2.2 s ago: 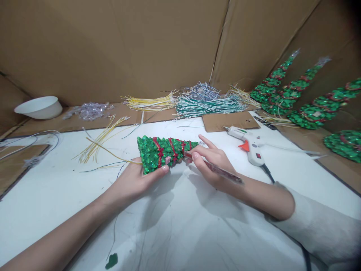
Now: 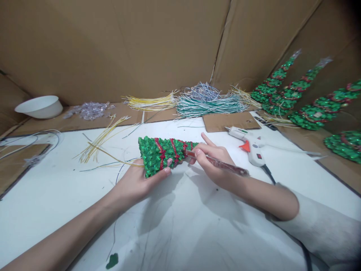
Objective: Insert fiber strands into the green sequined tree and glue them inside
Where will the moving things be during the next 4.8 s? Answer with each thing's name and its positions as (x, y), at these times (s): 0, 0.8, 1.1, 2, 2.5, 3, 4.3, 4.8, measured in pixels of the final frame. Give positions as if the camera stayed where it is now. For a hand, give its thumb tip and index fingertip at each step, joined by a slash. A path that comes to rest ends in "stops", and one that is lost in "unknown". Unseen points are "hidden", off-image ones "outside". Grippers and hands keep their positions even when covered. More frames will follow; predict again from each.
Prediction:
slim pinkish pointed craft tool: (218, 163) (219, 163) (220, 163) (224, 165) (228, 159) (227, 187) (216, 171) (213, 171)
left hand: (171, 170)/(174, 156) (172, 170)/(175, 156) (172, 171)/(176, 157) (171, 168)/(173, 157) (169, 166)/(171, 158) (102, 167)/(83, 161) (148, 154)/(152, 157) (154, 149)/(162, 143)
right hand: (196, 150)/(194, 164) (197, 151)/(195, 165) (197, 151)/(195, 164) (198, 154)/(194, 169) (204, 148)/(200, 163) (208, 182)/(199, 180) (198, 159)/(196, 165) (193, 159)/(193, 164)

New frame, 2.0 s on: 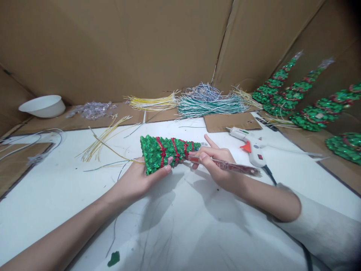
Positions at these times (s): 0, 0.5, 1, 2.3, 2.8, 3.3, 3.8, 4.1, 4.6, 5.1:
slim pinkish pointed craft tool: (225, 165) (229, 159) (227, 187) (217, 171) (213, 171) (213, 173) (215, 168) (219, 159) (219, 164) (215, 169)
left hand: (172, 168)/(174, 157) (170, 166)/(172, 157) (104, 165)/(86, 159) (149, 153)/(154, 157) (155, 149)/(163, 143) stops
right hand: (199, 154)/(195, 168) (205, 148)/(201, 163) (209, 181)/(200, 180) (199, 159)/(197, 165) (194, 159)/(193, 163) (195, 159)/(195, 164) (194, 154)/(199, 166) (195, 150)/(200, 164) (197, 153)/(201, 165) (193, 155)/(195, 166)

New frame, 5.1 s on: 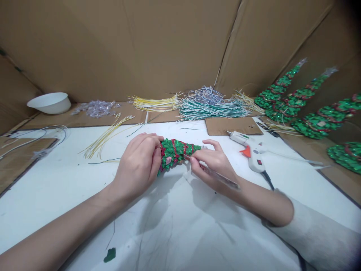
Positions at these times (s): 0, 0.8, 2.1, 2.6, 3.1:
slim pinkish pointed craft tool: (213, 172) (216, 177) (235, 142) (237, 142) (240, 140)
left hand: (157, 150)/(165, 144) (150, 148)/(160, 142) unknown
right hand: (192, 158)/(194, 168) (199, 160)/(199, 169) (216, 131)/(212, 147) (217, 132)/(214, 147) (219, 130)/(216, 144)

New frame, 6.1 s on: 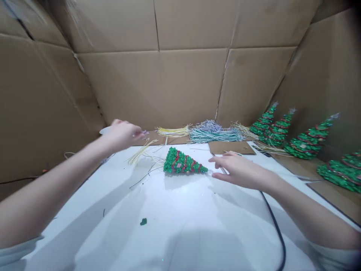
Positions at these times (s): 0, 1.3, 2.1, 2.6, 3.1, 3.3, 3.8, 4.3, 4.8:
green sequined tree with red garland: (181, 163) (181, 163) (187, 162) (185, 158) (187, 158) (187, 158) (188, 157) (188, 156) (185, 156)
yellow fiber strand: hidden (157, 111) (224, 159) (206, 171) (205, 172) (204, 172) (215, 151) (220, 148) (209, 166)
right hand: (213, 174)/(210, 166) (219, 138)/(219, 143) (202, 150)/(202, 155) (195, 161)/(195, 161) (197, 157)/(195, 158) (196, 157)/(194, 159) (211, 139)/(209, 142) (216, 139)/(207, 134) (207, 163)/(204, 161)

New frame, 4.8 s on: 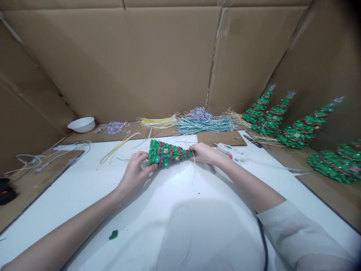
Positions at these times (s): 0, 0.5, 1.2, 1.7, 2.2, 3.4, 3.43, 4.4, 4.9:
green sequined tree with red garland: (166, 154) (160, 157) (164, 156) (168, 156) (165, 156) (161, 159) (160, 159) (158, 158) (157, 165)
yellow fiber strand: (195, 163) (210, 155) (260, 129) (246, 117) (234, 116) (214, 125) (214, 125) (222, 123) (226, 122)
left hand: (156, 164)/(154, 162) (143, 154)/(150, 155) (139, 153)/(150, 155) (159, 183)/(158, 175) (146, 165)/(155, 159) (137, 158)/(151, 154) (137, 159)/(150, 154) (148, 176)/(155, 163) (153, 191)/(152, 185)
right hand: (192, 159)/(189, 157) (193, 144)/(198, 144) (198, 129)/(202, 137) (202, 123)/(204, 128) (198, 121)/(205, 136) (192, 134)/(211, 147) (192, 135)/(210, 147) unknown

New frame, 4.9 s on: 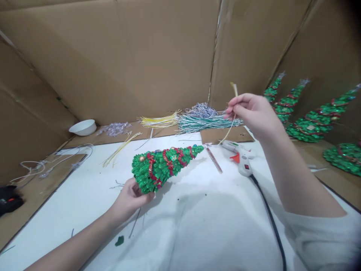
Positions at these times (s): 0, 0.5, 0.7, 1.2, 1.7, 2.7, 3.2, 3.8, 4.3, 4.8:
green sequined tree with red garland: (161, 166) (161, 168) (161, 168) (160, 167) (162, 171) (167, 171) (167, 169) (167, 168) (165, 167) (163, 170)
yellow fiber strand: (234, 117) (203, 144) (202, 139) (206, 129) (198, 140) (181, 164) (178, 164) (221, 177) (216, 179) (206, 188)
left hand: (157, 194)/(156, 188) (157, 198)/(162, 192) (157, 197)/(162, 192) (148, 181)/(154, 169) (153, 183)/(158, 169) (162, 178)/(169, 164) (163, 177)/(170, 163) (162, 176)/(169, 164) (159, 171)/(160, 162) (158, 173)/(159, 173)
right hand: (230, 109)/(227, 109) (204, 157)/(208, 157) (201, 158)/(207, 153) (200, 133)/(201, 136) (190, 147)/(185, 147) (189, 165)/(182, 169) (188, 169)/(177, 172) (185, 162)/(182, 171) (178, 164)/(176, 175) (172, 168)/(176, 172)

